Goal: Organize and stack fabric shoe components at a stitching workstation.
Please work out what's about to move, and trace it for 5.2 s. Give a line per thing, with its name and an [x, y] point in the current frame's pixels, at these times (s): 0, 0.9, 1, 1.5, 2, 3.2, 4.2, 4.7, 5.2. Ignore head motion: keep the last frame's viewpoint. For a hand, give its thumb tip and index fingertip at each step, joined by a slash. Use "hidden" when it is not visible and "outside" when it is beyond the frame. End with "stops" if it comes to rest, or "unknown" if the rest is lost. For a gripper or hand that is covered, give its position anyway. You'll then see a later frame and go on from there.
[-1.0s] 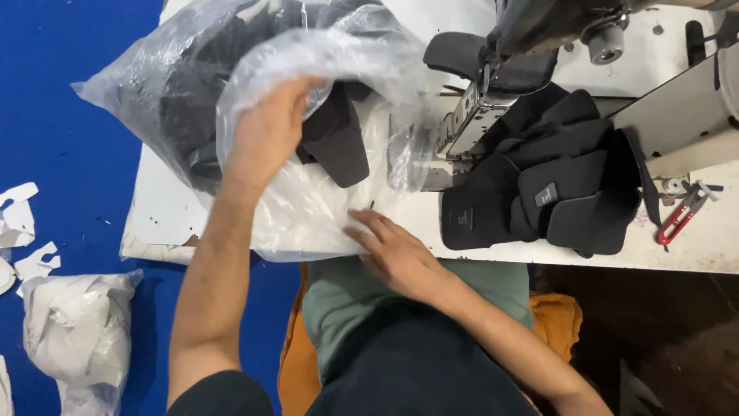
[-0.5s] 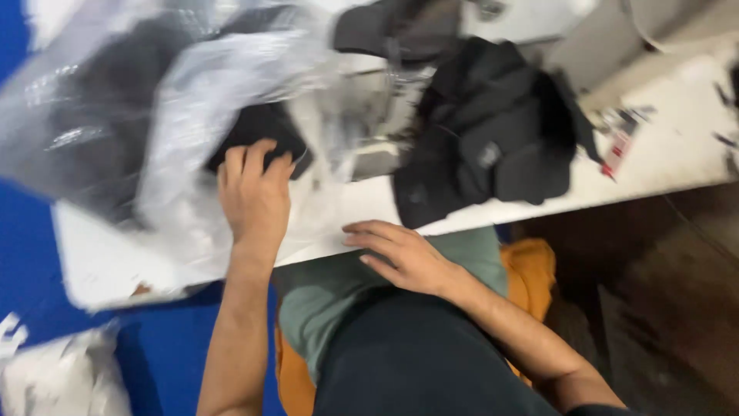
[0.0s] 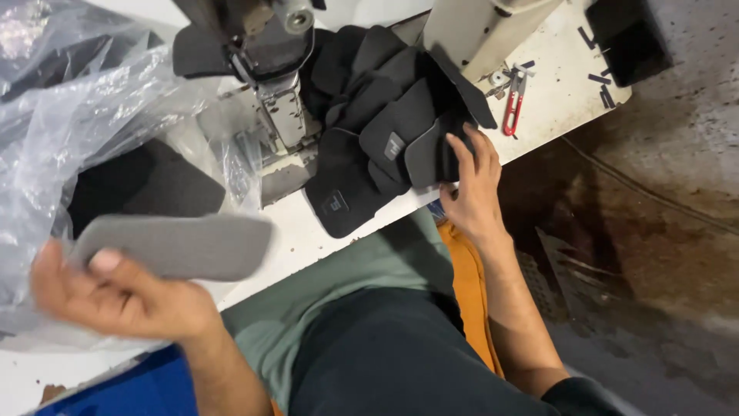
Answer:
gray fabric shoe tongue lining: [173, 246] [253, 200] [296, 193] [306, 186] [298, 182] [176, 73] [148, 41] [160, 107] [152, 94]
black fabric shoe tongue: [436, 151] [327, 173] [335, 173] hidden hidden hidden hidden hidden hidden
left hand: [112, 252]/[82, 241] [263, 228]/[255, 211] [298, 225]/[282, 200] [316, 209]/[307, 188] [307, 219]/[289, 192] [231, 114]/[218, 72] [212, 86]/[185, 35] [251, 142]/[210, 97] [241, 110]/[199, 74]
right hand: [451, 187]/[451, 140] [359, 196]/[355, 166] [354, 202]/[345, 174] [351, 197]/[339, 184] [351, 200]/[342, 178] outside outside outside [562, 13]/outside

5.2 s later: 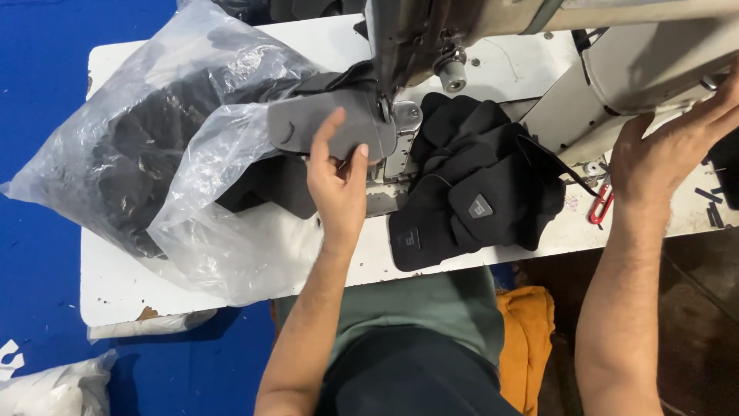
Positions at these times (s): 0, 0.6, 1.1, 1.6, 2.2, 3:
gray fabric shoe tongue lining: [331, 125] [328, 124] [360, 152] [366, 123] [371, 113] [371, 113]
clear plastic bag of dark fabric pieces: [182, 156] [182, 156] [182, 156] [182, 156] [195, 165] [218, 166]
left hand: [362, 147]/[344, 114] [367, 170]/[327, 128] [442, 214]/[377, 158] [445, 179]/[383, 128] [344, 208]/[337, 192] [288, 208]/[289, 180]
right hand: [655, 135]/[727, 79] [648, 125]/[716, 83] [638, 108]/[722, 59] [639, 119]/[718, 76] [502, 228]/[493, 206] [369, 305]/[350, 295]

